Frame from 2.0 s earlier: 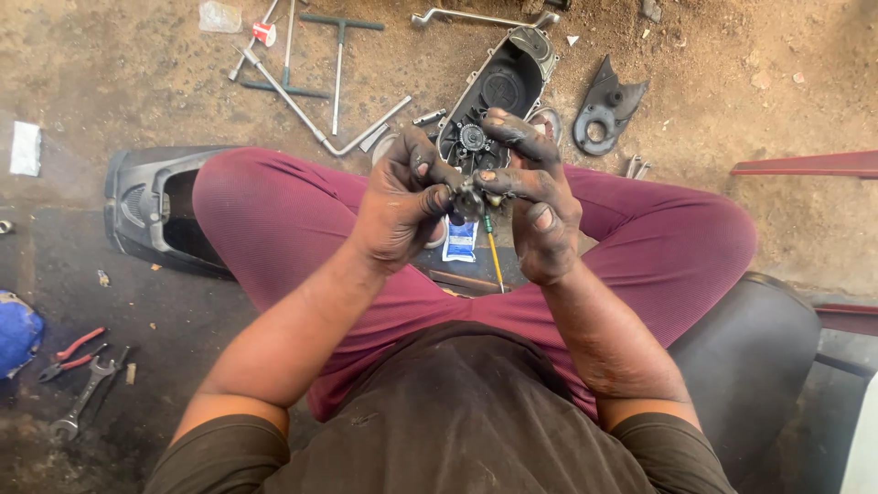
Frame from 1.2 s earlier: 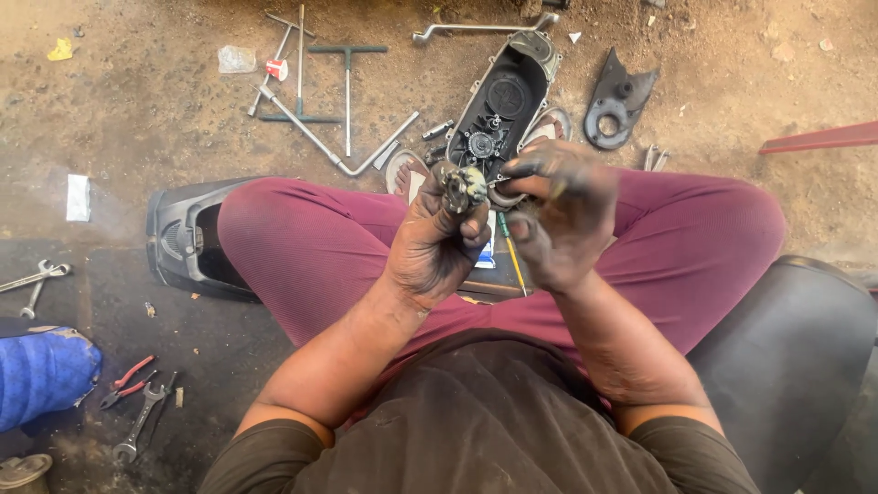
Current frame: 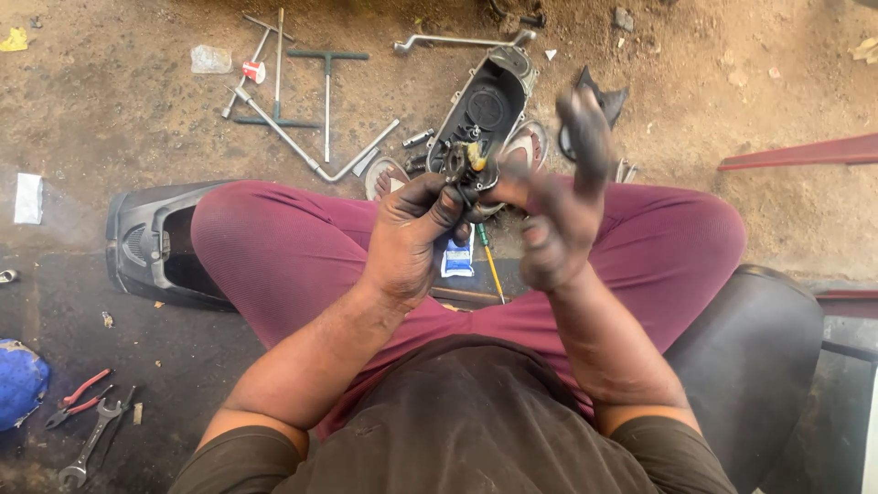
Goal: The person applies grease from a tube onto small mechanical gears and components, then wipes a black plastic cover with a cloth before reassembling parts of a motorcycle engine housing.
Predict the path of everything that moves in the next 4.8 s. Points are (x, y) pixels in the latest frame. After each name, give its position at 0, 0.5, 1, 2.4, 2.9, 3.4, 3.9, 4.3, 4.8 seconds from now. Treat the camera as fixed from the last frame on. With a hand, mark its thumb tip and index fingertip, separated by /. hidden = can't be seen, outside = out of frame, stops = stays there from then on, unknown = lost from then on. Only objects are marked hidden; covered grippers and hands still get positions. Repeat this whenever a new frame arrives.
small greasy metal gear with spring clip: (471, 162) (473, 157) (470, 156) (478, 205) (462, 204) (457, 164) (472, 171) stops
left hand: (451, 196)/(467, 187) (455, 189)/(472, 191) (449, 189)/(459, 195) (466, 234)/(465, 199) (440, 224)/(436, 181) (427, 184)/(435, 154) (450, 184)/(456, 158) (455, 189)/(457, 165) (462, 196)/(452, 164)
right hand: (533, 223)/(492, 154) (546, 194)/(487, 146) (535, 186)/(529, 154) (495, 219)/(543, 153) (547, 254)/(563, 181) (556, 255)/(565, 182) (597, 212)/(517, 168) (535, 224)/(479, 170) (535, 231)/(491, 175)

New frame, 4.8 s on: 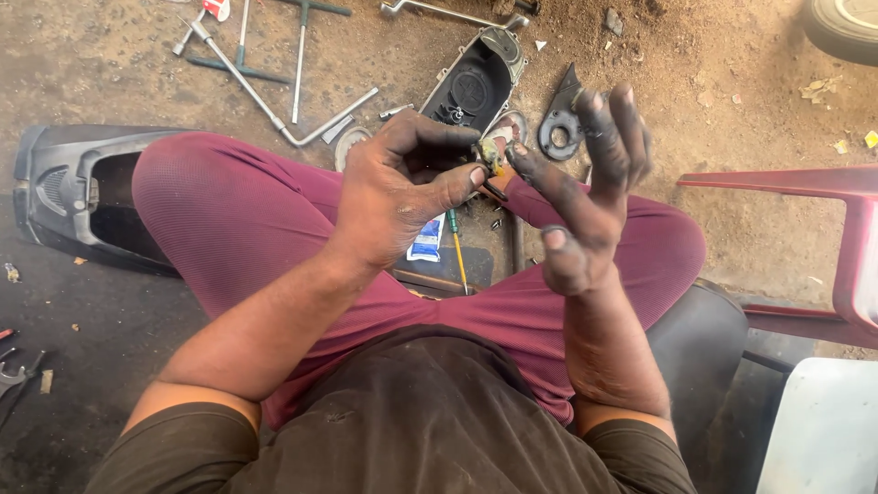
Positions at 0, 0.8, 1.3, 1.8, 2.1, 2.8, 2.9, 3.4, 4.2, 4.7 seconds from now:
small greasy metal gear with spring clip: (488, 154) (476, 162) (484, 164) (488, 168) (474, 154) (482, 125) (479, 123) (479, 126) (498, 134) (525, 146)
left hand: (475, 177)/(466, 141) (463, 162)/(462, 147) (464, 156)/(464, 146) (477, 165)/(471, 153) (450, 146)/(453, 138) (449, 130)/(462, 125) (450, 130)/(462, 122) (424, 125)/(478, 120) (464, 148)/(477, 111) (499, 168)/(496, 118)
right hand: (553, 224)/(508, 158) (505, 208)/(492, 149) (513, 225)/(497, 170) (544, 213)/(509, 171) (560, 202)/(516, 177) (518, 199)/(496, 124) (501, 194)/(500, 112) (570, 198)/(529, 115) (536, 230)/(537, 130) (601, 202)/(554, 139)

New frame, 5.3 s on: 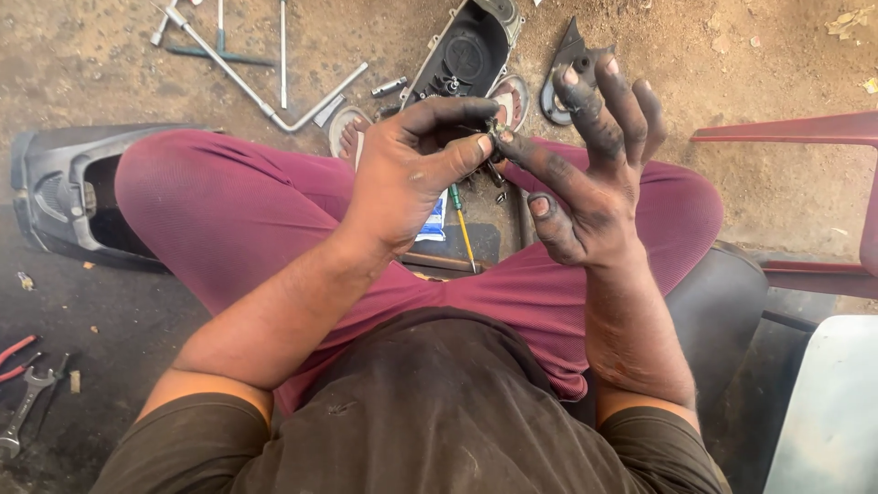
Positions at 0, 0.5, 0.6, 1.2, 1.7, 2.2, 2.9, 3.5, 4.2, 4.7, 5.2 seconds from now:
small greasy metal gear with spring clip: (492, 139) (485, 142) (487, 143) (497, 149) (494, 140) (457, 79) hidden hidden hidden hidden hidden
left hand: (486, 142)/(490, 105) (465, 132)/(474, 133) (465, 128)/(472, 132) (475, 138)/(478, 129) (470, 132)/(472, 130) (440, 81)/(429, 60) (432, 143)/(439, 113) (424, 144)/(422, 130) (412, 151)/(417, 138) (417, 154)/(420, 140) (420, 152)/(426, 141)
right hand: (534, 198)/(506, 143) (507, 196)/(499, 159) (505, 198)/(497, 164) (543, 192)/(513, 151) (556, 173)/(521, 151) (590, 156)/(582, 108) (662, 139)/(640, 118) (666, 141)/(653, 118) (664, 128)/(648, 114) (558, 135)/(562, 118) (421, 164)/(451, 157)

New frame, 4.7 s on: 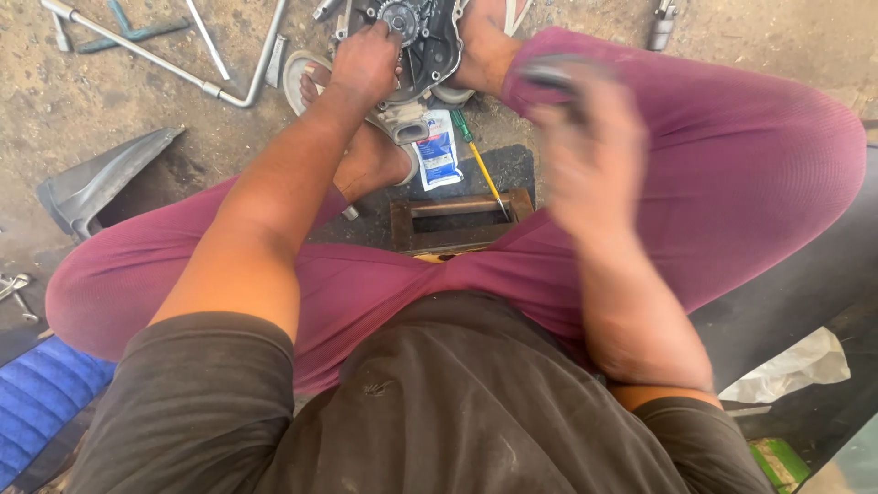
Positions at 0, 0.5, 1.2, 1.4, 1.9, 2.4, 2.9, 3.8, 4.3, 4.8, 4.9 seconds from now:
black and silver engine cover: (414, 19) (414, 19) (414, 19) (414, 19) (424, 17) (401, 32) (402, 45) (389, 8) outside (399, 4) (400, 4)
small white round cap: hidden hidden (447, 53) (498, 57) (778, 83) (800, 148) (716, 183) (471, 33) outside outside outside
left hand: (393, 73)/(391, 50) (395, 69)/(398, 49) (395, 57)/(403, 41) (438, 111)/(405, 63) (440, 106)/(430, 91) (403, 97)/(380, 85) (410, 105)/(392, 99) (362, 45)/(363, 50) (395, 35)/(412, 41) (411, 44)/(422, 46) (412, 42)/(420, 44)
right hand: (540, 109)/(545, 71) (401, 91)/(438, 62) (434, 55)/(488, 9) (594, 18)/outside (770, 129)/outside (794, 184)/outside (705, 213)/(835, 131) (483, 28)/(483, 9) outside outside outside

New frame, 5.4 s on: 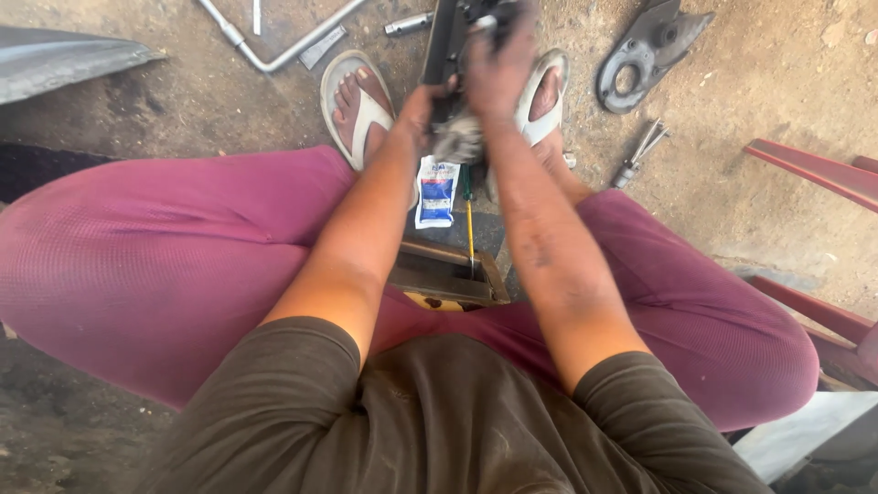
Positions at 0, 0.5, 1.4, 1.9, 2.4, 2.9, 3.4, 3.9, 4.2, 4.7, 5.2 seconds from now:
black and silver engine cover: (458, 41) (459, 47) (476, 47) (513, 47) (505, 51) (492, 56) (488, 53) (489, 46) (477, 43) (471, 44) (468, 51)
small white round cap: (493, 14) (454, 12) hidden hidden hidden hidden hidden hidden hidden hidden hidden
left hand: (451, 88)/(463, 95) (433, 80)/(449, 83) (452, 85)/(453, 100) (505, 99)/(495, 67) (478, 114)/(502, 76) (464, 125)/(481, 77) (455, 110)/(478, 66) (513, 114)/(475, 60) (494, 130)/(456, 68) (481, 122)/(438, 66) (450, 75)/(437, 68)
right hand: (484, 27)/outside (449, 23)/outside (482, 69)/(479, 70) (543, 75)/(517, 62) (551, 83)/(522, 66) (527, 75)/(503, 63) (484, 90)/(488, 79) (490, 87)/(473, 74) (504, 77)/(474, 84) (473, 96)/(507, 69) (472, 96)/(509, 76)

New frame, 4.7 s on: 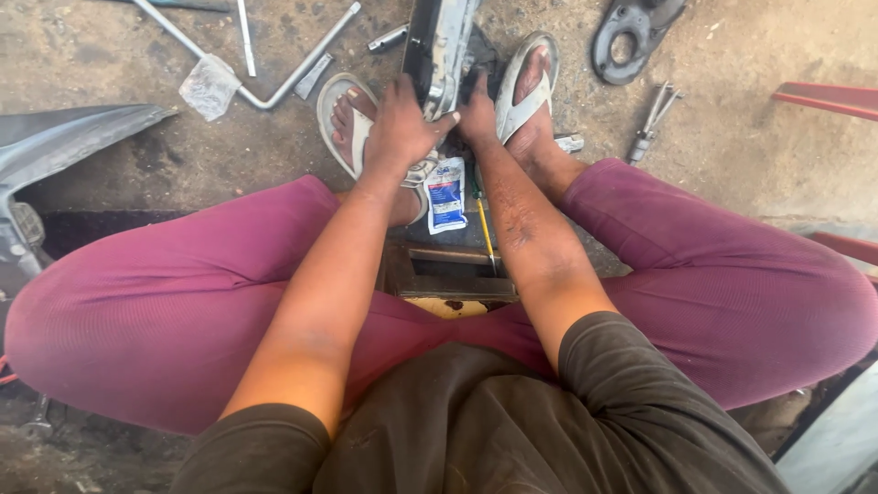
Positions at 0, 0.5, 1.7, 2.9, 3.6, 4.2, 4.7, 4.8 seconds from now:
black and silver engine cover: (442, 47) (440, 54) (469, 61) (466, 55) (513, 59) (485, 86) (490, 92) (481, 86)
left hand: (456, 122)/(406, 73) (418, 80)/(408, 76) (436, 107)/(429, 107) (465, 110)/(447, 98) (482, 71)/(471, 61) (586, 157)/(597, 136) (585, 144)/(584, 132) (526, 90)/(520, 64)
right hand: (456, 97)/(487, 65) (455, 97)/(490, 72) (478, 82)/(466, 73) (470, 102)/(440, 109) (506, 117)/(481, 117) (513, 112)/(485, 105) (504, 117)/(490, 97) (497, 125)/(492, 100)

